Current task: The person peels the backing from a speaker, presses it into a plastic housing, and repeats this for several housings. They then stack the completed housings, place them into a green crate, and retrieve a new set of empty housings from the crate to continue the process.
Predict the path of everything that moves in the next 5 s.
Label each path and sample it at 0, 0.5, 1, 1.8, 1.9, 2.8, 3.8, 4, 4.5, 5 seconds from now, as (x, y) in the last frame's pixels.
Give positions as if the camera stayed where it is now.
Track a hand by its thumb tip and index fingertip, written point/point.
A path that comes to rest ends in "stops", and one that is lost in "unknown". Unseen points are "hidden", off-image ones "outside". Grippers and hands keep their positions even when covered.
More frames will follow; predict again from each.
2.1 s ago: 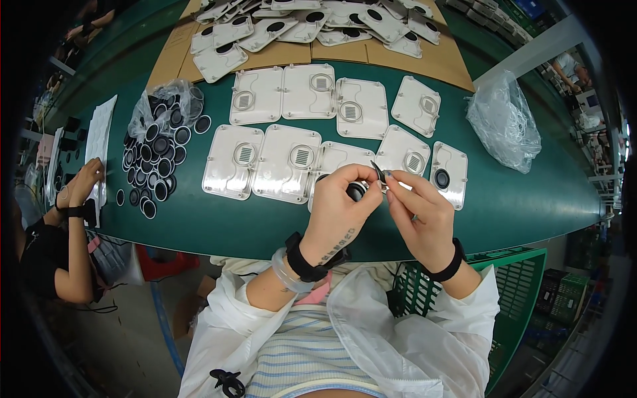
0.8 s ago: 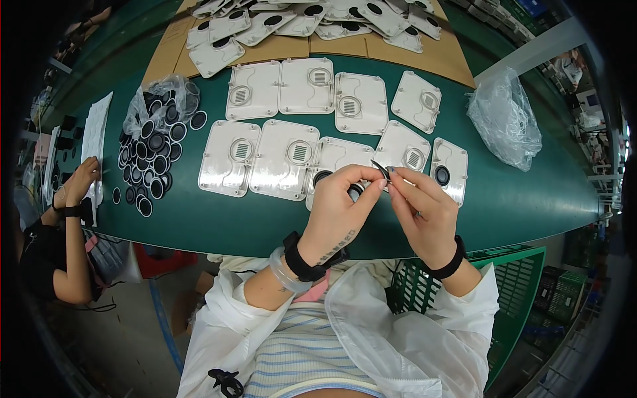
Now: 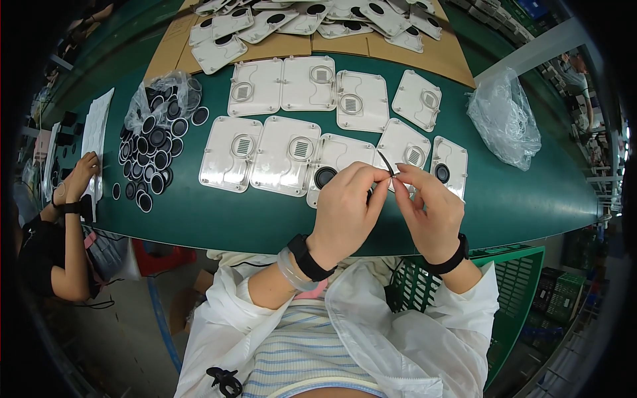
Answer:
round black speaker: (386, 163) (397, 165) (390, 168) (393, 201) (380, 197) (423, 159) (413, 175) stops
stack of black speakers: (369, 196) (371, 200) (362, 193) (348, 207) (347, 226) hidden hidden hidden hidden hidden
left hand: (385, 183)/(382, 177) (384, 186)/(382, 180) (381, 187)/(379, 181) (376, 204)/(371, 209) (372, 203)/(367, 209) (389, 214)/(398, 192) (390, 219)/(394, 207) (391, 219)/(394, 207) (393, 209)/(405, 185) (390, 213)/(404, 183)
right hand: (400, 185)/(404, 177) (399, 187)/(404, 182) (408, 181)/(417, 165) (421, 202)/(424, 182) (443, 202)/(445, 176) (435, 159)/(437, 157) (421, 172)/(422, 172) (420, 174)/(421, 173) (418, 180)/(422, 175) (416, 185)/(427, 170)

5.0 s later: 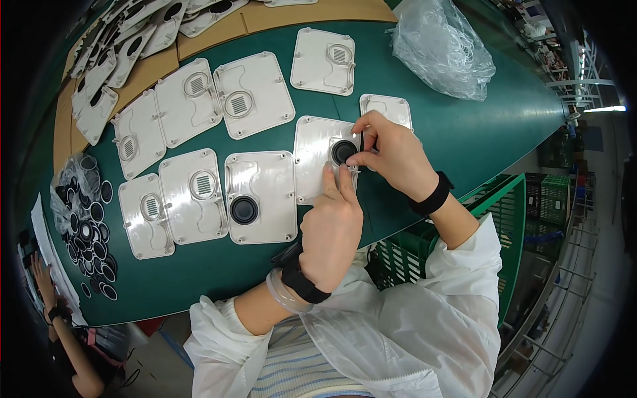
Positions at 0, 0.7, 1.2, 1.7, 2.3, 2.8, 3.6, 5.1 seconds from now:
round black speaker: hidden hidden hidden hidden (260, 223) (272, 184) (249, 265) (254, 248)
stack of black speakers: hidden hidden hidden (265, 210) (254, 223) (265, 247) (244, 293) (248, 282)
left hand: (332, 205)/(337, 167) (336, 187)/(332, 188) (338, 188)/(337, 181) (250, 171)/(270, 151) (238, 187)/(257, 163) (244, 209)/(264, 207) (263, 271)/(261, 266) (266, 259)/(259, 256)
right hand: (352, 162)/(361, 141) (351, 146)/(365, 137) (353, 145)/(365, 138) (311, 200)/(309, 189) (271, 231)/(272, 218) (298, 197)/(299, 193) (273, 268)/(261, 268) (280, 250)/(269, 246)

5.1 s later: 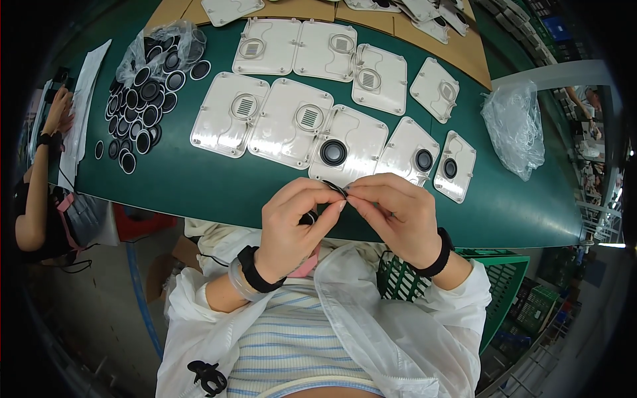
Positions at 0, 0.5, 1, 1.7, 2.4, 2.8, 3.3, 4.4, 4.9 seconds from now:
round black speaker: (335, 188) (338, 186) (340, 182) (348, 176) (351, 182) (357, 197) (368, 220) (352, 146) (316, 141)
stack of black speakers: (308, 217) (310, 211) (312, 205) (319, 204) (316, 210) (326, 218) (318, 223) hidden hidden
white plastic housing: (290, 121) (290, 121) (290, 121) (290, 121) (290, 121) (290, 121) (290, 121) (288, 121) (294, 150)
white peeled backing rings: hidden hidden hidden hidden (402, 180) (381, 194) (386, 210) hidden hidden
right hand: (358, 202)/(354, 192) (358, 200)/(357, 189) (359, 202)/(356, 191) (363, 195)/(364, 182) (369, 188)/(373, 176) (366, 208)/(366, 198) (421, 208)/(427, 172) (366, 155)/(370, 147) (330, 140)/(333, 134)

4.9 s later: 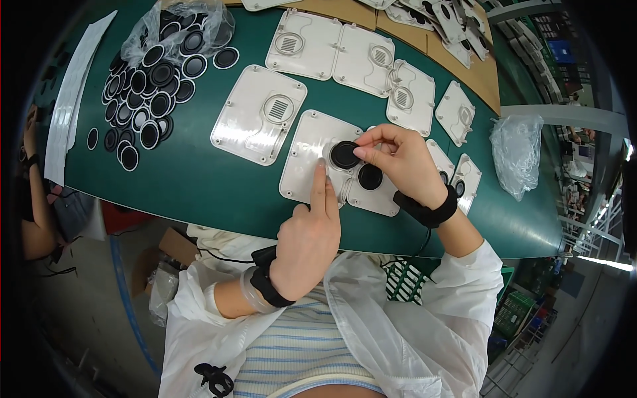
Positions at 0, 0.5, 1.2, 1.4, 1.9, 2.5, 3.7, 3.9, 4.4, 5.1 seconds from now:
round black speaker: hidden hidden hidden hidden hidden hidden (339, 211) (350, 203) (381, 180) (367, 191)
left hand: (318, 216)/(322, 184) (313, 222)/(321, 183) (320, 211)/(329, 174) (320, 211)/(328, 174) (321, 210)/(331, 172) (326, 200)/(328, 186) (326, 157)/(358, 139) (326, 158)/(361, 154) (372, 201)/(369, 194) (363, 207)/(362, 202)
right hand: (361, 155)/(362, 149) (357, 156)/(358, 150) (356, 155)/(357, 148) (357, 155)/(357, 148) (355, 159)/(357, 146) (361, 169)/(357, 141) (357, 209)/(361, 190) (369, 212)/(378, 199) (400, 193)/(414, 186) (387, 206)/(386, 195)

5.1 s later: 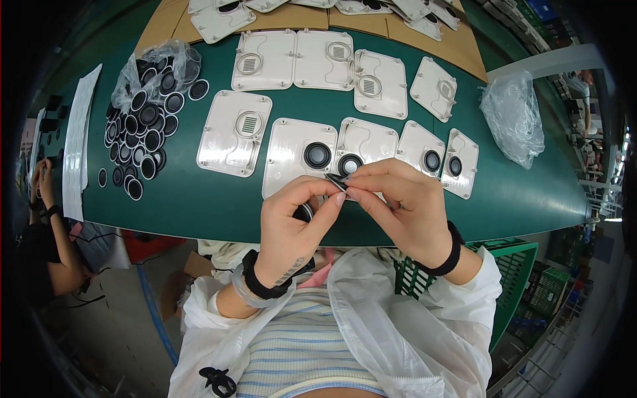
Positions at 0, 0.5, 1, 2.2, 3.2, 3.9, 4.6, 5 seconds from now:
round black speaker: (336, 182) (333, 181) (334, 175) (336, 166) (351, 190) (331, 196) (262, 124) (264, 125)
stack of black speakers: (303, 212) (303, 210) (307, 206) (322, 207) (315, 214) (282, 208) hidden hidden
left hand: (337, 199)/(335, 195) (335, 198)/(332, 193) (333, 190)/(331, 188) (338, 190)/(334, 184) (342, 207)/(339, 204) (312, 210)/(317, 213) (246, 193)/(243, 158) (247, 192)/(241, 157)
right hand: (358, 194)/(353, 182) (356, 196)/(351, 183) (357, 194)/(352, 180) (361, 184)/(361, 176) (360, 205)/(352, 181) (349, 216)/(347, 199) (265, 120)/(271, 115) (268, 120)/(272, 115)

